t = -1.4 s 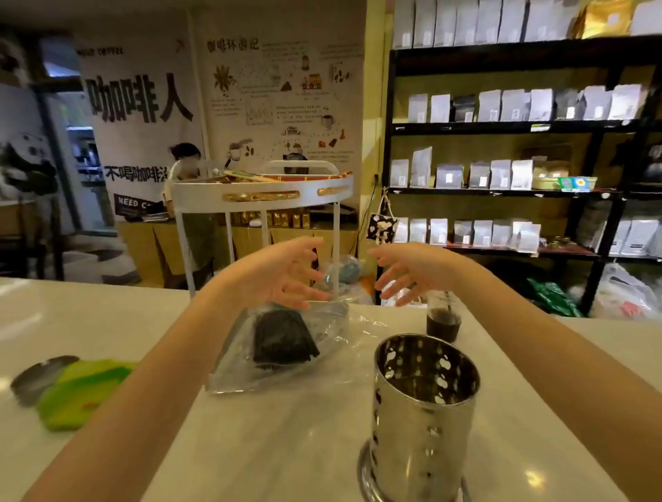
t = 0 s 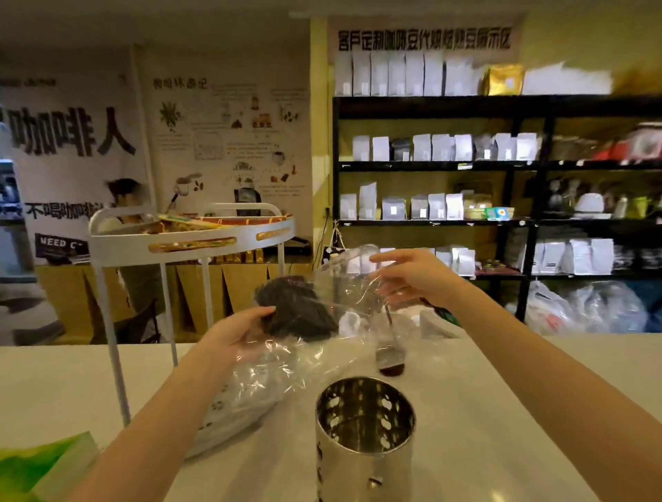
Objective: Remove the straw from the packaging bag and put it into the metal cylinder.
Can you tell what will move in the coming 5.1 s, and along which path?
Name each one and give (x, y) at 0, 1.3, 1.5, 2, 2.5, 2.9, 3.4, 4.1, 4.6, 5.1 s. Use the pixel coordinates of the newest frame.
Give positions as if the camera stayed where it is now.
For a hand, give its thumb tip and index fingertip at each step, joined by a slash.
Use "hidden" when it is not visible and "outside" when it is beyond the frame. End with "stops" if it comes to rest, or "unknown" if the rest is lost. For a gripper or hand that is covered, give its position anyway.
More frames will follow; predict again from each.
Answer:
clear plastic bag: (331, 326) outside outside outside outside outside outside outside outside outside
bundle of black straws: (297, 308) (530, 488) outside outside stops
left hand: (275, 311)/(279, 314) (481, 473)/(439, 434) (479, 478)/(434, 428) (501, 498)/(490, 454) outside/(487, 475) outside/(489, 492) outside/(491, 489) outside/(492, 493) outside/(491, 487) outside
right hand: (377, 276)/(369, 262) (645, 458)/(628, 440) (639, 487)/(630, 457) (596, 490)/(586, 470) outside outside outside outside outside outside

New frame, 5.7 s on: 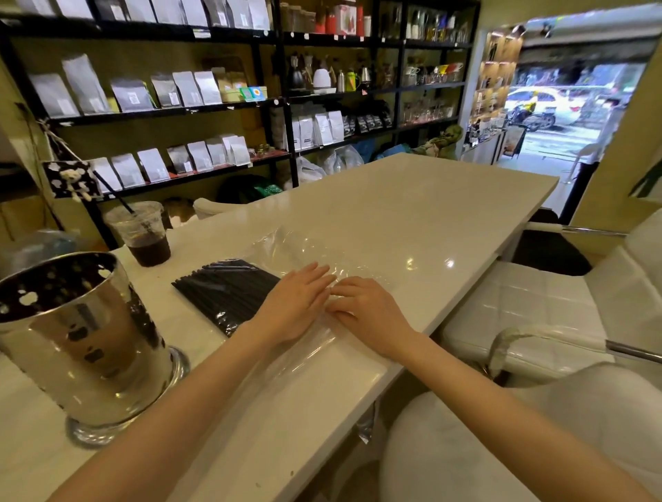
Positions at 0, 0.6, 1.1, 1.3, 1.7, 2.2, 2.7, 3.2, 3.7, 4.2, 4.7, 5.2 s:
clear plastic bag: (300, 274) (326, 291) (328, 306) (334, 310) (328, 309) (323, 306) (327, 303) (335, 316) (312, 325) (310, 308) (296, 253) (264, 163)
bundle of black straws: (230, 293) (230, 293) (230, 293) (230, 293) (230, 293) (230, 293) (230, 293) (230, 293) (250, 291) (253, 286) (243, 256) (179, 185)
left hand: (329, 287)/(335, 270) (332, 302)/(338, 281) (332, 302)/(340, 282) (332, 301)/(339, 282) (322, 288)/(317, 282) (386, 369)/(387, 322) (376, 355)/(386, 326) (336, 300)/(346, 298) (250, 311)/(223, 295) (228, 290)/(230, 289) (237, 264)/(245, 273) (167, 165)/(198, 172)
right hand: (336, 315)/(330, 317) (367, 316)/(364, 315) (388, 335)/(383, 331) (396, 342)/(384, 331) (405, 332)/(396, 327) (400, 346)/(395, 338) (438, 298)/(427, 295) (412, 280)/(397, 277) (308, 260)/(322, 245) (308, 232)/(310, 240) (237, 137)/(240, 149) outside

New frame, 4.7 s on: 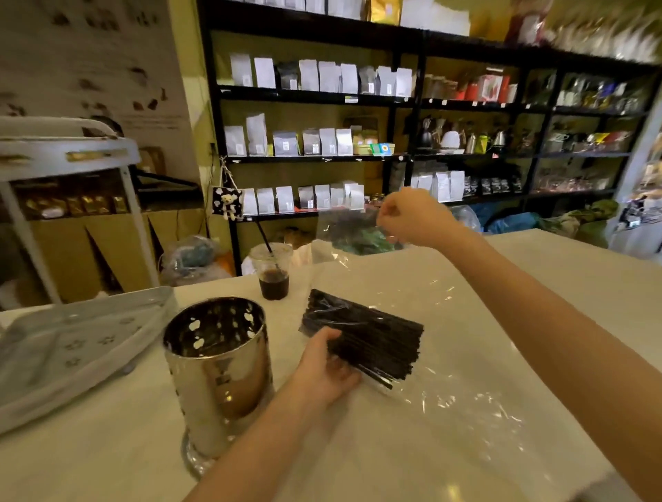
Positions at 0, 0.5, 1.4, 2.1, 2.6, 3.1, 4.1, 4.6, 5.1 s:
clear plastic bag: (414, 342) (411, 255) (259, 197) (256, 201) (245, 206) (243, 200) (241, 174) (257, 184) (257, 173)
bundle of black straws: (364, 336) (332, 266) (166, 166) (182, 189) (156, 186) (152, 192) (164, 204) (188, 230) (199, 239)
left hand: (351, 335)/(355, 343) (326, 245)/(345, 247) (193, 163)/(184, 171) (206, 192)/(196, 190) (186, 182)/(172, 169) (187, 203)/(165, 174) (170, 188)/(164, 165) (183, 248)/(188, 211) (171, 228)/(188, 200)
right hand: (382, 214)/(381, 225) (376, 92)/(374, 105) (311, 100)/(300, 107) (273, 154)/(275, 155) (251, 150)/(256, 156) (253, 201)/(242, 199) (261, 196)/(254, 190) (272, 203)/(265, 197) (275, 197)/(267, 190)

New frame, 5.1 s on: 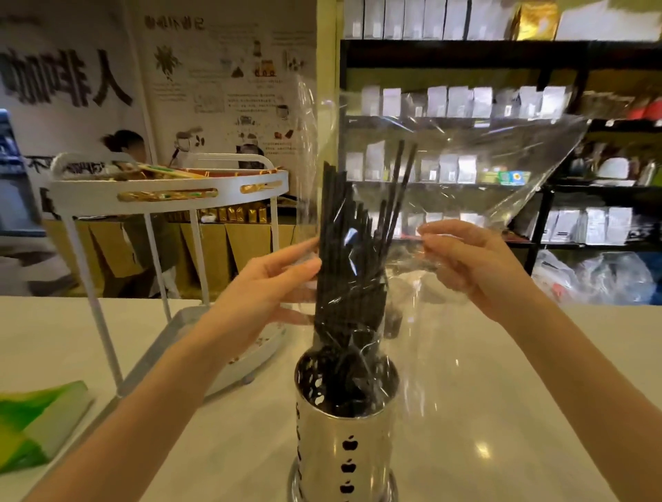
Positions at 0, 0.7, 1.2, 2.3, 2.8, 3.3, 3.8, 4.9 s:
clear plastic bag: (414, 217) (414, 211) (406, 206) (414, 186) (419, 155) (408, 159) (410, 135) (433, 72)
bundle of black straws: (350, 285) (350, 319) (346, 320) (343, 367) (343, 367) (343, 367) (345, 369) (349, 363)
left hand: (324, 269)/(340, 240) (323, 257)/(334, 242) (321, 258)/(345, 241) (319, 248)/(340, 240) (320, 222)/(341, 215) (291, 234)/(363, 268) (317, 243)/(371, 271) (319, 234)/(397, 272)
right hand: (425, 242)/(417, 233) (425, 233)/(416, 227) (408, 244)/(396, 223) (404, 236)/(392, 227) (425, 211)/(407, 202) (420, 191)/(404, 182) (424, 169)/(406, 161) (455, 98)/(442, 87)

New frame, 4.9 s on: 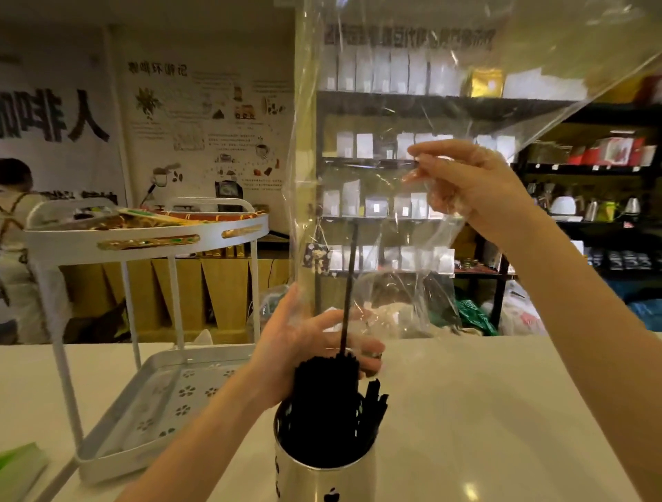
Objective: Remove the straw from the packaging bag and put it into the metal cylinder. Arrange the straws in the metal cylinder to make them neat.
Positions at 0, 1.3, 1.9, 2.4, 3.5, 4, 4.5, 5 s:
clear plastic bag: (398, 140) (443, 189) (453, 360) (512, 471) (498, 488) (516, 481) (527, 477) (508, 480)
bundle of black straws: (331, 409) (333, 407) (355, 419) stops
left hand: (300, 279)/(374, 314) (381, 359)/(387, 372) (417, 353)/(425, 322) (513, 501)/(494, 444) (449, 478)/(423, 441) outside/(503, 471) outside/(502, 474) outside/(492, 477)
right hand: (417, 161)/(407, 152) (477, 194)/(473, 192) (488, 334)/(485, 336) (538, 421)/(562, 442) (583, 462)/(571, 460) (602, 459)/outside outside outside

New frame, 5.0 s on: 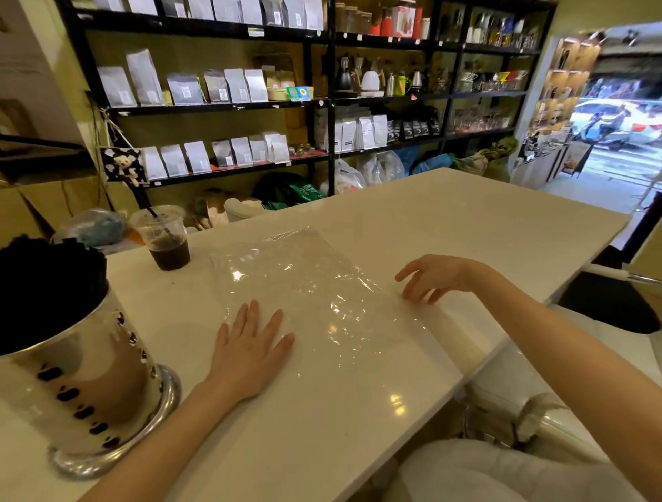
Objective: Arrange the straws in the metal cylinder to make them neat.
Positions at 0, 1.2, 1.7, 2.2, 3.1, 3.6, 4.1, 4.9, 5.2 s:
bundle of black straws: (50, 292) (14, 288) (1, 279) outside outside stops
left hand: (287, 334)/(278, 303) (39, 278)/(32, 236) outside/(29, 242) (13, 352)/(11, 260) outside/(0, 254) outside outside outside/(14, 271) outside/(16, 267)
right hand: (409, 300)/(395, 284) (22, 312)/(3, 257) outside (8, 356)/outside outside outside (65, 264)/(35, 280) (22, 268)/(1, 280) outside

